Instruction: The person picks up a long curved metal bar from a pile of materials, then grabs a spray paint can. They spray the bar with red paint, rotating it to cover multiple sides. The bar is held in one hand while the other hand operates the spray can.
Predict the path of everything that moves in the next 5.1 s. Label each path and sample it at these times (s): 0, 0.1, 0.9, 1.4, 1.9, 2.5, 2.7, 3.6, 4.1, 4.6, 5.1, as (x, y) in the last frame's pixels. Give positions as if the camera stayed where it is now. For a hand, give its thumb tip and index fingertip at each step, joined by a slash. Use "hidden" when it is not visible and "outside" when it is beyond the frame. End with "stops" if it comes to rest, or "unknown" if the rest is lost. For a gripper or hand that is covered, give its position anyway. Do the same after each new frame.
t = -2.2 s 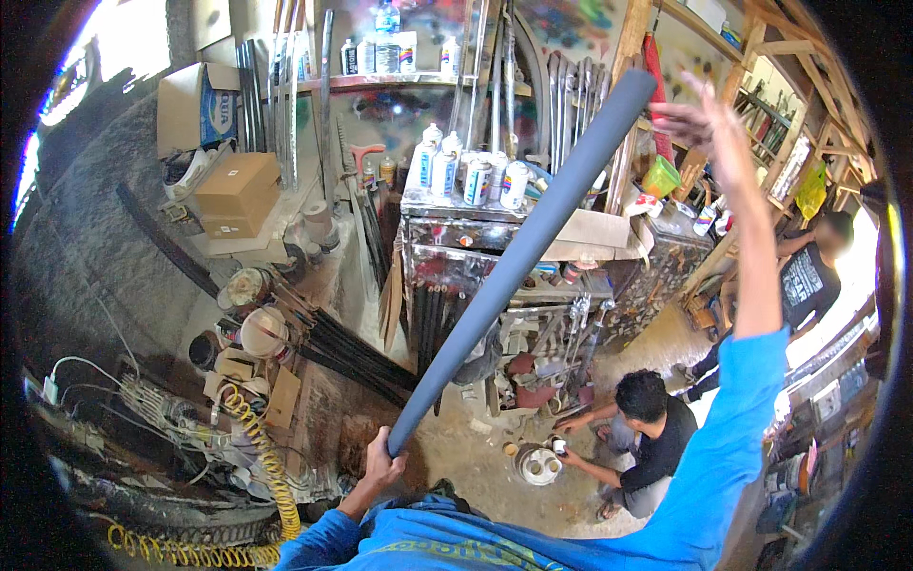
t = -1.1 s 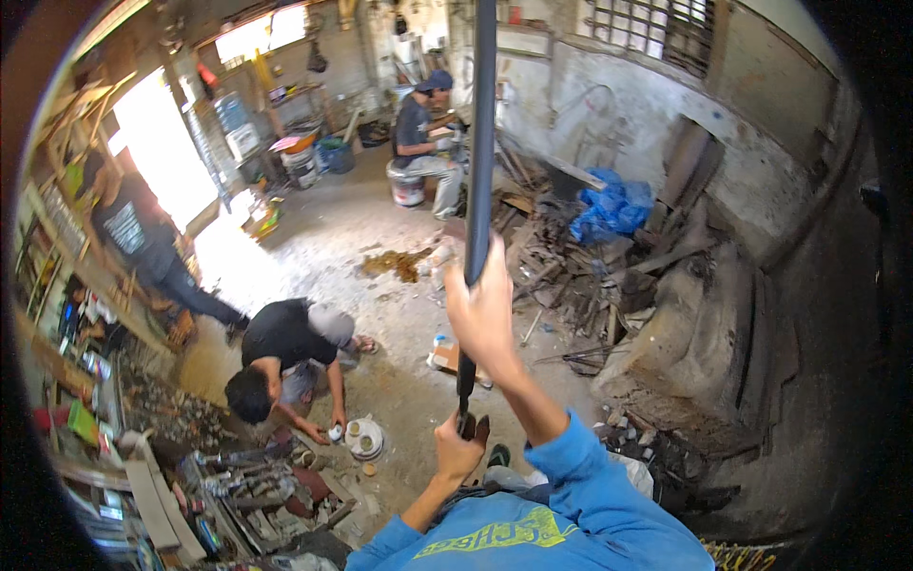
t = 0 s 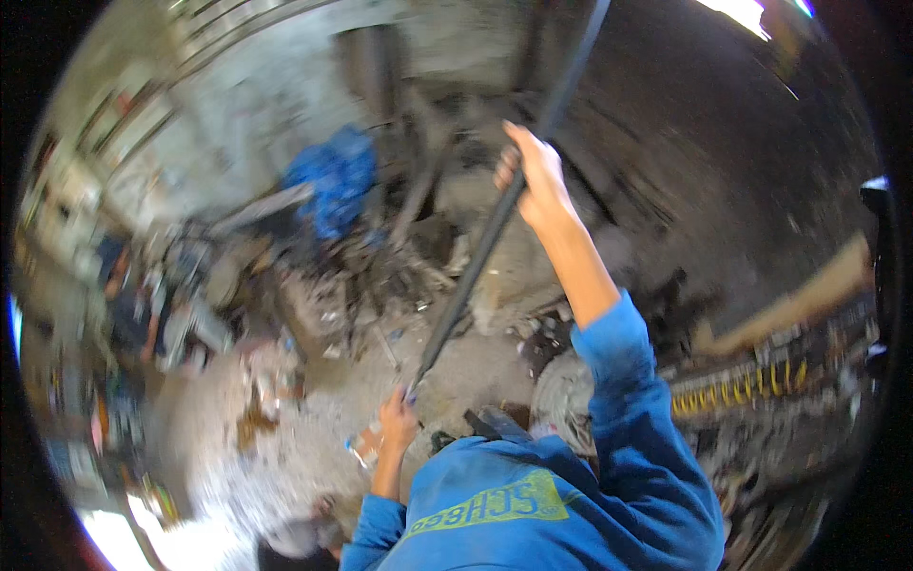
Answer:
long curved metal bar: (506, 203) (521, 187) (696, 557) hidden hidden hidden hidden hidden hidden hidden hidden
left hand: (414, 397)/(407, 389) (412, 398)/(403, 385) (533, 336)/(534, 338) (639, 568)/(631, 569) outside outside (694, 570)/(702, 561) outside outside outside outside
right hand: (506, 127)/(506, 148) (554, 88)/(553, 107) unknown

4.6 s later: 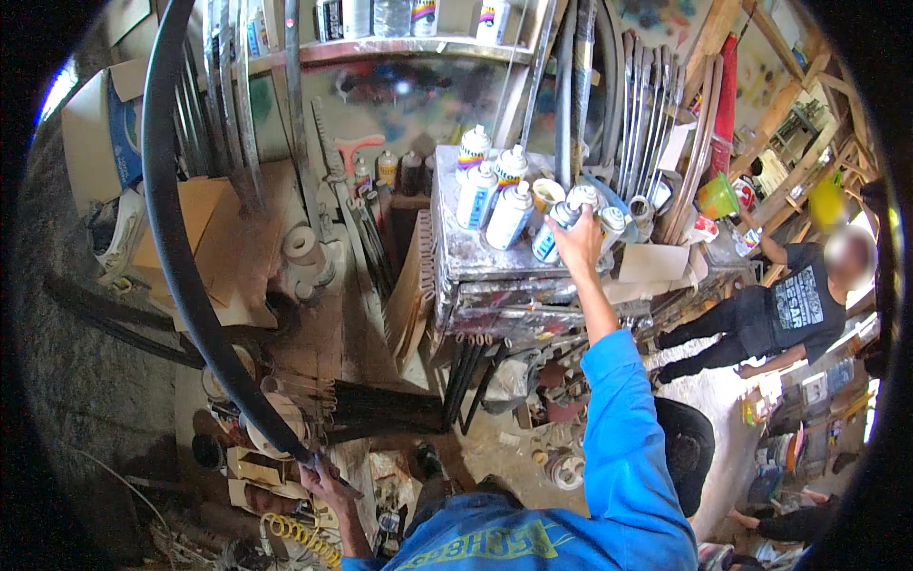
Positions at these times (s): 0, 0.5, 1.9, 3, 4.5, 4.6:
long curved metal bar: (171, 250) (157, 242) (257, 421) hidden hidden hidden
white spray paint can: (508, 216) (504, 217) (657, 445) outside hidden hidden
left hand: (312, 459)/(313, 460) (315, 443)/(307, 434) (390, 537)/(387, 539) outside unknown
right hand: (548, 221)/(584, 206) (501, 216)/(519, 182) (720, 431)/(681, 380) unknown

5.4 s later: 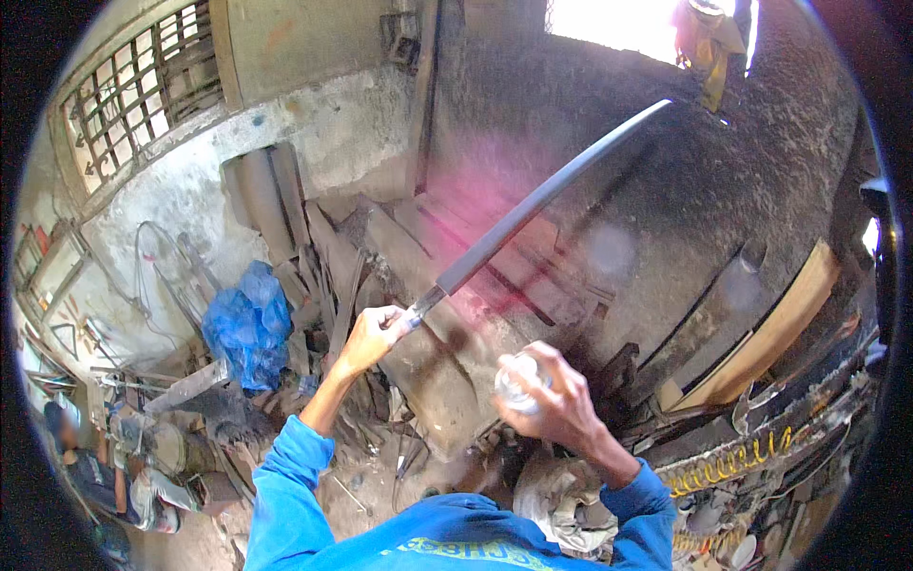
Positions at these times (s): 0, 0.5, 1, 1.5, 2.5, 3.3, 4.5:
long curved metal bar: (535, 203) (530, 209) (512, 219) (535, 193) (529, 206) (518, 190) (494, 196)
white spray paint can: (521, 383) (693, 236) (763, 172) (573, 326) (592, 375) (592, 298) (666, 224)
left hand: (413, 322)/(408, 326) (374, 355)/(373, 355) (341, 387)/(340, 381) (418, 333)/(416, 327) (403, 328)/(398, 331) (386, 337)/(381, 325) (323, 358)/(313, 348)
right hand: (512, 390)/(513, 356) (685, 202)/(713, 175) (760, 134)/(782, 123) (546, 338)/(572, 292) (565, 383)/(582, 350) (577, 278)/(611, 234) (649, 195)/(684, 155)

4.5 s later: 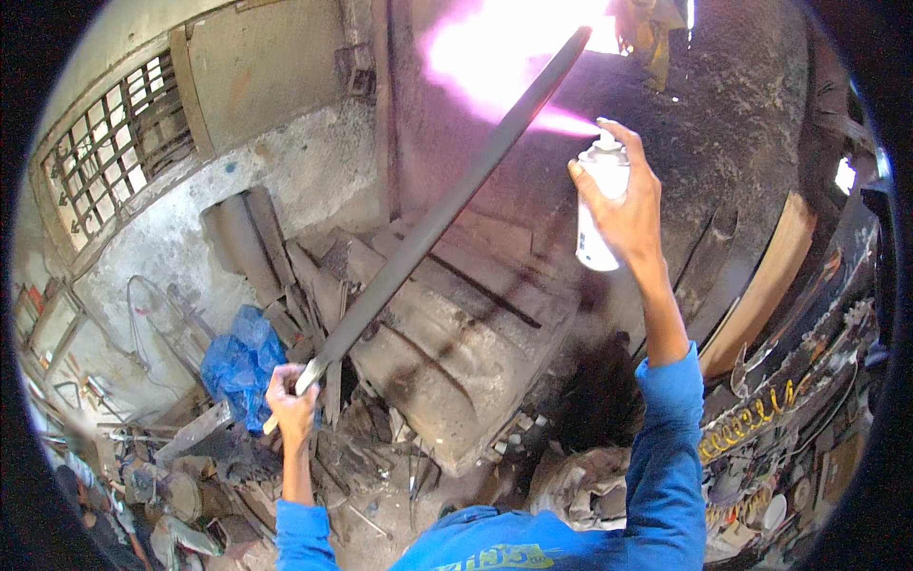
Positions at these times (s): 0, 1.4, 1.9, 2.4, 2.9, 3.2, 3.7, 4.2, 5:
long curved metal bar: (449, 210) (476, 199) (477, 192) (474, 192) (457, 205) (459, 204) (471, 204) (463, 199) (431, 164)
white spray paint can: (601, 204) (567, 284) (563, 285) (689, 102) (671, 165) (669, 95) (682, 150) (524, 380) (574, 80)
left hand: (314, 380)/(302, 372) (361, 324)/(362, 314) (354, 336)/(356, 327) (314, 389)/(312, 383) (297, 402)/(299, 393) (294, 405)/(298, 396) (305, 406)/(302, 397) (357, 378)/(351, 366) (376, 385)/(368, 384)
right hand: (579, 181)/(607, 136) (549, 273)/(575, 239) (543, 264)/(571, 223) (687, 60)/(707, 54) (667, 104)/(694, 84) (661, 60)/(685, 49) (670, 112)/(703, 91) (495, 395)/(508, 346) (550, 36)/(571, 9)

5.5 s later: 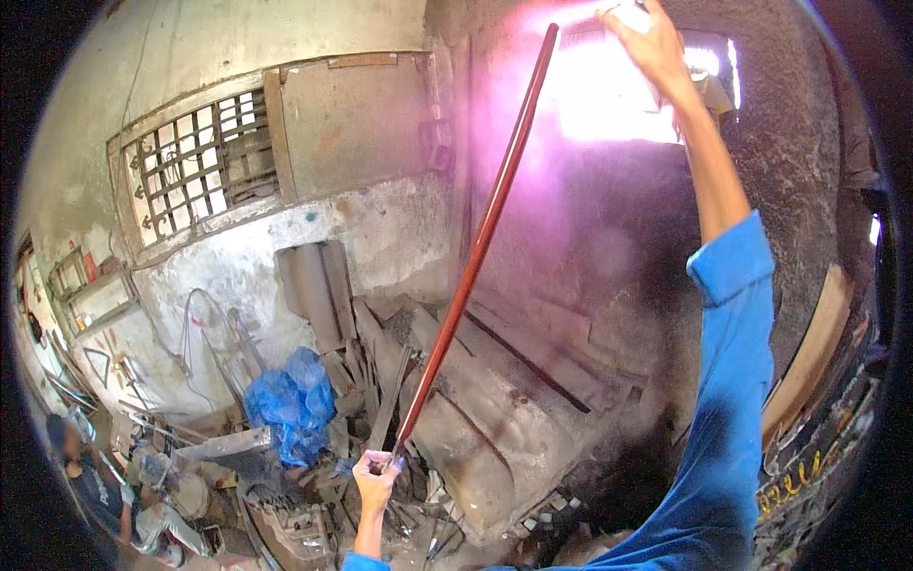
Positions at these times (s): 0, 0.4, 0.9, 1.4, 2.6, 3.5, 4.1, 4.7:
long curved metal bar: (482, 240) (470, 233) (469, 204) (512, 252) (483, 273) (485, 282) (469, 278) (450, 278)
white spray paint can: (638, 43) (560, 306) (631, 427) (532, 422) (785, 192) (613, 305) (607, 312) (689, 241)
left hand: (401, 460)/(391, 460) (419, 416)/(407, 420) (438, 359)/(432, 367) (403, 368)/(402, 366) (349, 438)/(343, 433) (354, 389)/(348, 389) (330, 403)/(320, 401) (288, 431)/(282, 429)
right hand: (614, 19)/outside (538, 291)/(559, 237) (732, 373)/(715, 339) (540, 414)/(551, 376) (785, 165)/(801, 159) (600, 287)/(622, 252) (588, 295)/(608, 251) (679, 207)/(698, 179)

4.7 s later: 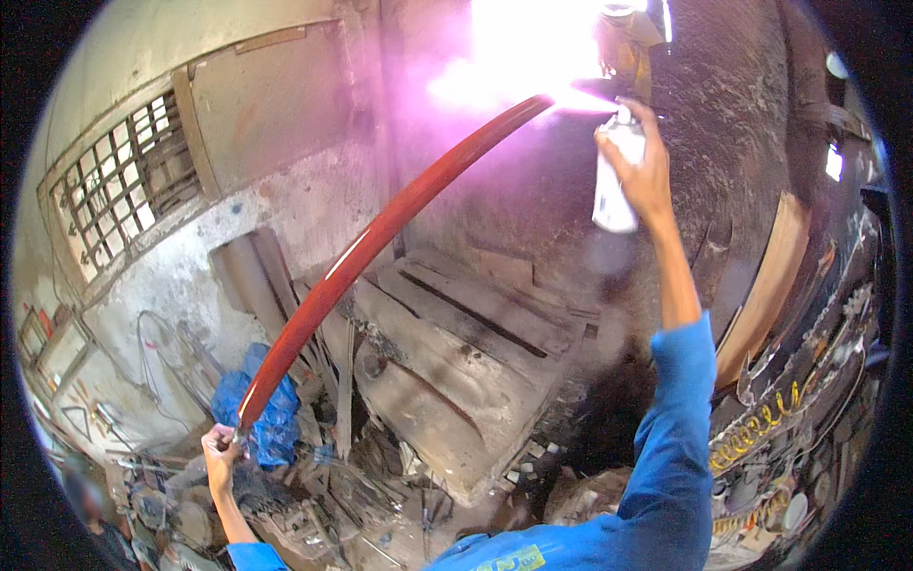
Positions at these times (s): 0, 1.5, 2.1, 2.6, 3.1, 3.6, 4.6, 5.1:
long curved metal bar: (367, 246) (363, 256) (391, 224) (386, 231) (411, 164) (402, 187) (402, 213) (396, 250)
white spray paint can: (618, 171) (631, 146) (494, 273) (611, 189) (613, 276) (594, 322) (554, 187) (580, 90)
left hand: (241, 438)/(237, 438) (235, 452)/(223, 456) (278, 386)/(257, 384) (261, 422)/(250, 408) (371, 347)/(360, 335) (352, 343)/(357, 351) (299, 402)/(301, 404) (275, 456)/(274, 453)
right hand: (602, 135)/(622, 104) (615, 104)/(637, 94) (465, 264)/(481, 215) (599, 165)/(618, 131) (609, 281)/(592, 248) (580, 305)/(600, 265) (540, 153)/(555, 126) (562, 56)/(584, 34)

